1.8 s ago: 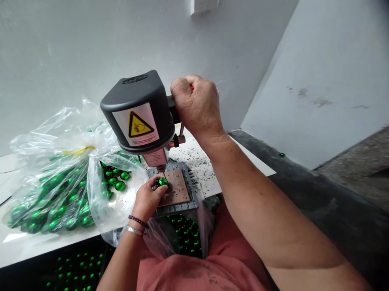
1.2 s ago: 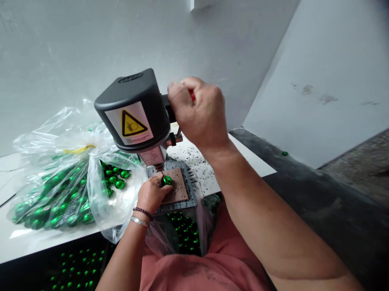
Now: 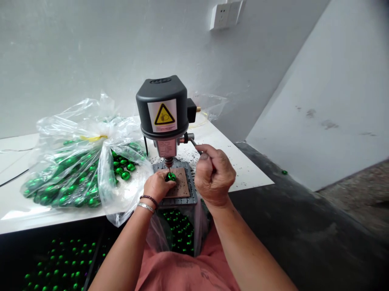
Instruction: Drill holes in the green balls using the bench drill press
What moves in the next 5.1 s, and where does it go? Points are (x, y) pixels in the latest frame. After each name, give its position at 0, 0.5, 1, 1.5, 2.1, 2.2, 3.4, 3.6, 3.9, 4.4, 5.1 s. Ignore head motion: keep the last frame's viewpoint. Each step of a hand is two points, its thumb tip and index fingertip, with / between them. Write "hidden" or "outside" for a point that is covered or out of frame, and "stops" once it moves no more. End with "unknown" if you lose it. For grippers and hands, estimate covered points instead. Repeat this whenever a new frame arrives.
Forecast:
drill press feed lever with red handle: (201, 153) (204, 136) (203, 125) (204, 125) (206, 126) (207, 126) (207, 152) (206, 153) (203, 155) (201, 152) (201, 118)
shiny green ball: hidden hidden hidden (159, 194) (165, 180) (165, 180) (172, 178) (173, 178) (172, 178) (172, 179) hidden
left hand: (174, 182)/(173, 176) (173, 184)/(172, 175) (174, 209)/(169, 192) (162, 194)/(163, 183) (167, 184)/(166, 174) (167, 183)/(166, 174) (175, 183)/(175, 173) (175, 182)/(174, 173) (175, 183)/(175, 172) (175, 183)/(175, 175) (131, 165)/(129, 162)
right hand: (203, 159)/(196, 148) (205, 126)/(197, 119) (204, 101)/(192, 109) (202, 102)/(193, 111) (204, 103)/(195, 113) (205, 103)/(195, 113) (205, 148)/(194, 141) (204, 151)/(194, 143) (203, 157)/(195, 148) (204, 151)/(195, 144) (201, 94)/(192, 108)

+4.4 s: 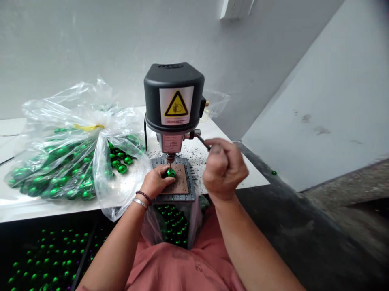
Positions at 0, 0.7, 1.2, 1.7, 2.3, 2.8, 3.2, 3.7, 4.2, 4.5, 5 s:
drill press feed lever with red handle: (210, 148) (214, 111) (216, 109) (216, 112) (220, 113) (221, 117) (221, 116) (225, 130) (217, 148) (213, 152) (216, 143)
shiny green ball: hidden hidden (134, 168) (137, 159) (163, 169) (168, 172) stops
left hand: (174, 178)/(175, 169) (129, 158)/(127, 154) (137, 170)/(135, 161) (143, 161)/(144, 154) (167, 172)/(163, 165) (171, 176)/(168, 166) (173, 174)/(169, 166) (174, 175)/(171, 171) stops
right hand: (213, 147)/(204, 139) (218, 82)/(203, 98) (222, 80)/(205, 93) (221, 81)/(207, 93) (223, 81)/(209, 93) (223, 83)/(212, 95) (227, 84)/(211, 96) (220, 113)/(214, 126) (212, 148)/(210, 154) (208, 155)/(207, 154) (214, 140)/(210, 142)

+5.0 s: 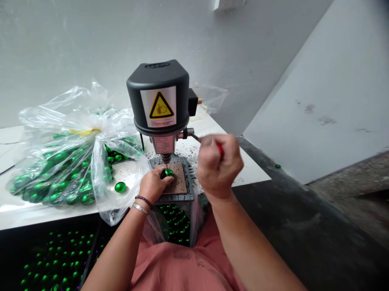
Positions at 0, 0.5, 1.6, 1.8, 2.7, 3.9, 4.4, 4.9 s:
drill press feed lever with red handle: (207, 144) (204, 116) (206, 114) (201, 105) (202, 106) (204, 151) (200, 156) (202, 117)
shiny green ball: hidden (153, 199) (157, 179) (155, 174) (169, 173) (168, 174) (168, 175) (165, 179)
left hand: (171, 177)/(168, 172) (170, 199)/(168, 188) (156, 178)/(157, 175) (159, 173)/(159, 174) (174, 177)/(173, 168) (173, 177)/(173, 172) (172, 178)/(171, 169) (169, 184)/(166, 173)
right hand: (205, 141)/(201, 143) (203, 79)/(204, 108) (209, 82)/(206, 108) (197, 71)/(204, 95) (197, 69)/(205, 93) (203, 156)/(200, 153) (202, 164)/(199, 160) (205, 85)/(203, 105)

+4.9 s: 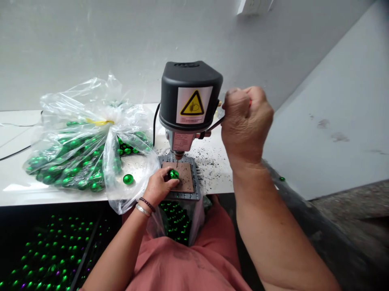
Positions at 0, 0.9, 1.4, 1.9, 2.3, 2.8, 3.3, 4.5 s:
drill press feed lever with red handle: (228, 117) (228, 119) (234, 121) (234, 123) (231, 109) (232, 105) (231, 106) (236, 133)
shiny green ball: hidden hidden hidden (159, 168) (170, 169) (174, 170) stops
shiny green ball: (128, 179) hidden hidden (155, 182) hidden hidden hidden hidden
left hand: (177, 181)/(175, 170) (135, 169)/(137, 163) unknown
right hand: (238, 85)/(230, 106) (242, 94)/(228, 108) (244, 93)/(234, 111) (241, 95)/(237, 113) (236, 74)/(242, 99) (236, 67)/(241, 93) (235, 71)/(241, 94) (235, 123)/(242, 132)

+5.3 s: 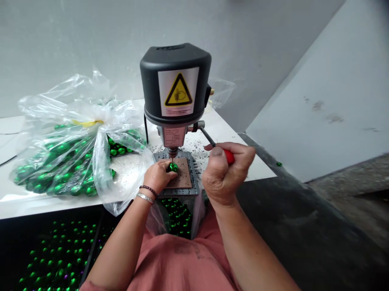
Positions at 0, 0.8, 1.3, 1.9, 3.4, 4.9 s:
drill press feed lever with red handle: (217, 147) (224, 112) (224, 113) (222, 101) (226, 132) (214, 94)
shiny green ball: (173, 168) (172, 177) hidden hidden hidden hidden
shiny green ball: hidden hidden (154, 182) (165, 166) (172, 168) (172, 170)
left hand: (176, 173)/(173, 169) (174, 184)/(172, 171) (145, 164)/(160, 172) (171, 167)/(168, 162) (176, 171)/(171, 162) (174, 174)/(170, 164)
right hand: (217, 149)/(217, 147) (233, 80)/(229, 100) (230, 85)/(230, 103) (229, 62)/(235, 86) (229, 129)/(228, 138) (220, 53)/(222, 78)

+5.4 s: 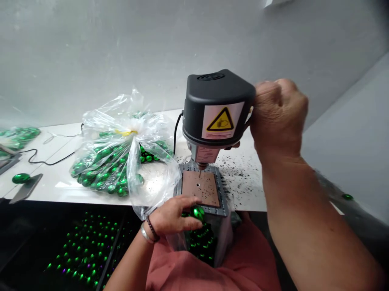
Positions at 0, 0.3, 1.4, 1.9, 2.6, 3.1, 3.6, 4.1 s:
drill press feed lever with red handle: (254, 117) (255, 116) (257, 118) (258, 115) (259, 116) (261, 117) (273, 120) (266, 163)
shiny green ball: hidden hidden hidden (159, 166) (191, 182) (199, 182) stops
left hand: (203, 225)/(205, 200) (157, 170)/(154, 165) (172, 172)/(164, 163) (159, 164)/(156, 159) (194, 185)/(192, 178) (202, 185)/(201, 175) (204, 187)/(198, 184) (204, 186)/(199, 184)
right hand: (268, 84)/(265, 104) (269, 83)/(266, 103) (270, 80)/(262, 101) (271, 81)/(269, 102) (272, 78)/(269, 102) (274, 78)/(272, 101) (276, 89)/(282, 111) (267, 165)/(269, 169)

